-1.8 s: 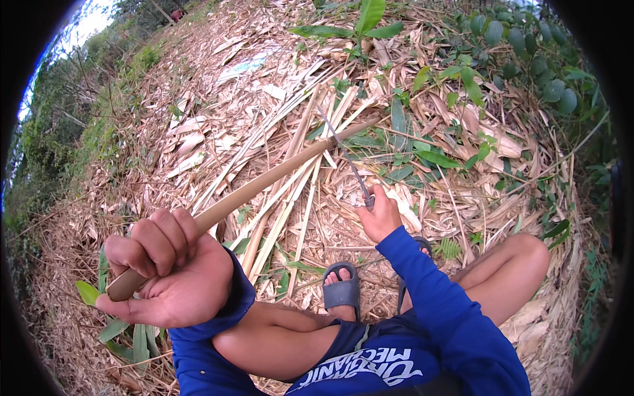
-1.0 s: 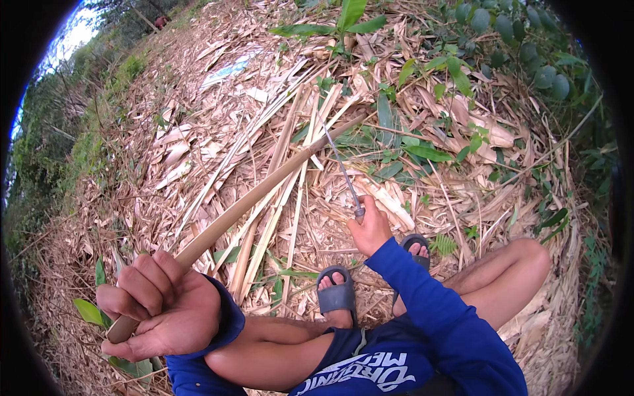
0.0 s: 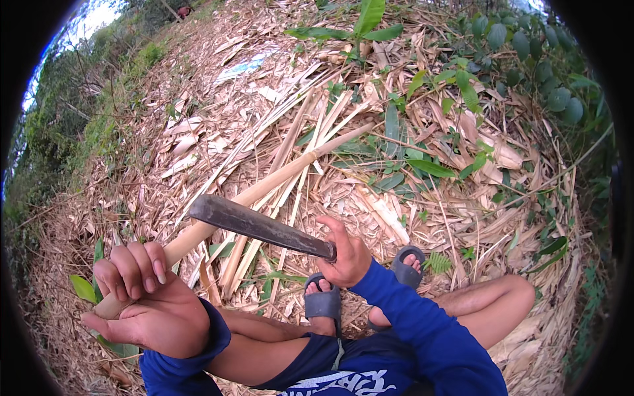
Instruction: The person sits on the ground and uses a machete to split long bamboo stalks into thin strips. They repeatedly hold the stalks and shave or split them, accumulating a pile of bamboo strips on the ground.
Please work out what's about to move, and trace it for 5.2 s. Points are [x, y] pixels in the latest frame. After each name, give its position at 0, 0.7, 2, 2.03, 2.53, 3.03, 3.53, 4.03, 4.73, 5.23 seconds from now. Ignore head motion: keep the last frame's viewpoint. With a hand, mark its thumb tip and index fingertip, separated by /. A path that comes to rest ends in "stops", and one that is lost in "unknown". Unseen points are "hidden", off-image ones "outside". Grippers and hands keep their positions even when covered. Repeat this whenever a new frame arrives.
machete: [269, 231] [368, 175] [267, 189] [271, 180] [290, 195] [213, 172] [194, 258] [190, 248] [217, 214] [199, 241]
long bamboo strip: [260, 189] [259, 201] [199, 228] [197, 219] [181, 181] [213, 189] [243, 199] [232, 210] [251, 206] [249, 215]
left hand: [81, 316]/[126, 298] [92, 327]/[138, 317] [74, 299]/[112, 256] [69, 289]/[103, 229] [102, 211]/[119, 192] [126, 227]/[133, 231] [163, 250]/[169, 257] [158, 259]/[170, 259] [163, 265]/[177, 258] [170, 271]/[188, 263]
right hand: [331, 247]/[331, 209] [366, 219]/[375, 196] [347, 254]/[336, 216] [349, 251]/[338, 213] [331, 257]/[332, 224] [257, 241]/[242, 202] [243, 297]/[224, 270] [257, 297]/[232, 270] [281, 270]/[260, 237] [277, 290]/[250, 259]

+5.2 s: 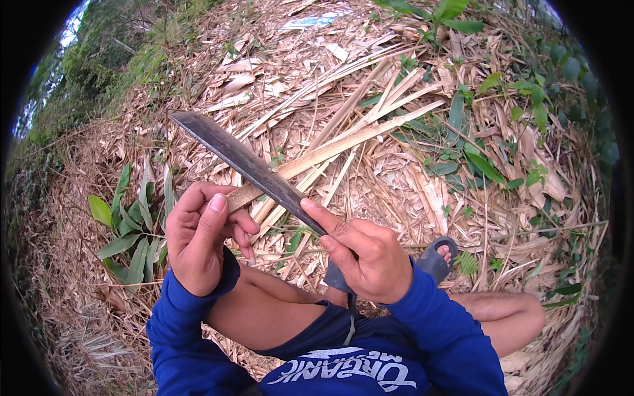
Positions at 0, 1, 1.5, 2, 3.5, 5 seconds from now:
machete: [254, 170] [240, 177] [274, 158] [302, 140] [329, 162] [330, 116]
long bamboo strip: [322, 153] [320, 149] [329, 152] [338, 143] [366, 110] [424, 101]
left hand: [213, 198]/[235, 193] [209, 189]/[225, 195] [212, 195]/[229, 198] [217, 195]/[230, 199] [61, 308]/[88, 248] [88, 263]/[164, 207]
right hand: [327, 242]/[309, 202] [319, 253]/[299, 215] [343, 239]/[328, 200] [362, 220]/[351, 186] [378, 244]/[382, 226] [384, 185]/[386, 193]

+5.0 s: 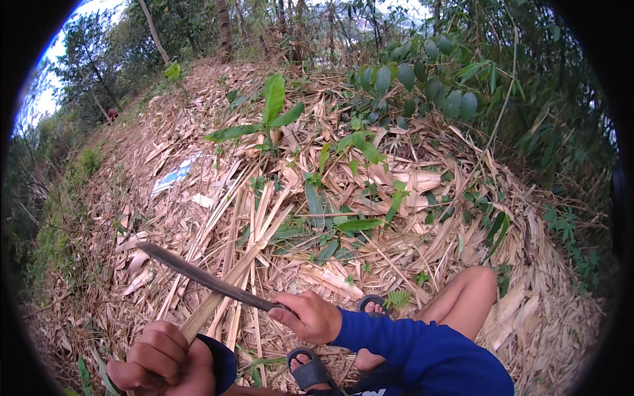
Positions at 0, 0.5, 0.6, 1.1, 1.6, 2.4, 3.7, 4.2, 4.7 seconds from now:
machete: [211, 283] [260, 258] [242, 258] [214, 296] [249, 233] [201, 247] [222, 259] [240, 248] [230, 263]
long bamboo strip: [236, 272] [251, 267] [230, 269] [236, 259] [231, 264] [182, 265] [179, 305] [184, 284] [208, 285]
left hand: outside/[152, 379] outside/[164, 379] outside/[147, 379] outside/[140, 355] [147, 380]/[157, 339] unknown
right hand: [272, 309]/[280, 311] [295, 282]/[300, 285] [282, 294]/[289, 294] [275, 311]/[278, 302] [279, 268]/[290, 265] [251, 291]/[262, 287] [272, 308]/[286, 309] [283, 290]/[300, 297] [285, 296]/[300, 295]

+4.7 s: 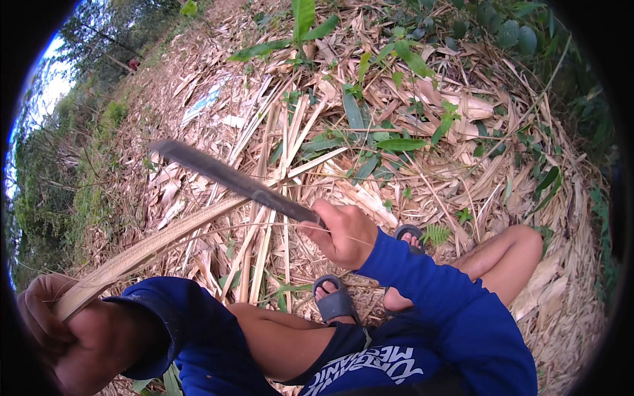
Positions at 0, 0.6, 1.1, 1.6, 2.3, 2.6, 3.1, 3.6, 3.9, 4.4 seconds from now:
machete: [243, 185] [270, 166] [279, 164] [279, 171] [356, 164] [227, 222] [203, 253] [199, 243] [329, 161] [277, 164]
long bamboo strip: [208, 215] [212, 207] [217, 213] [215, 216] [229, 190] [256, 204] [251, 209] [251, 205] [243, 206] [230, 206]
right hand: [306, 224]/[326, 221] [305, 217]/[323, 217] [314, 215]/[328, 218] [313, 206]/[328, 211] [367, 192]/[369, 214] [305, 259]/[325, 251] [304, 269]/[320, 257] [290, 257]/[313, 250] [346, 196]/[357, 211] [304, 220]/[316, 225]

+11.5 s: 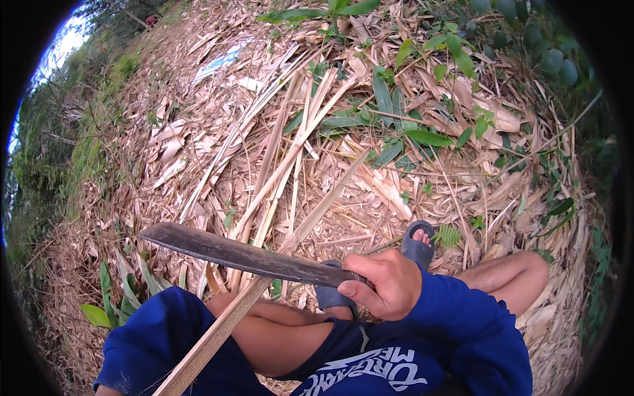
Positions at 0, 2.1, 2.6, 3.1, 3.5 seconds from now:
machete: [253, 259] [371, 159] [384, 160] [439, 146] [462, 67]
long bamboo strip: hidden hidden hidden [220, 177] [213, 152]
right hand: [343, 275]/[356, 274] [392, 178]/[403, 189] [399, 175]/[411, 186] [456, 160]/[471, 156] [489, 117]/[498, 124]

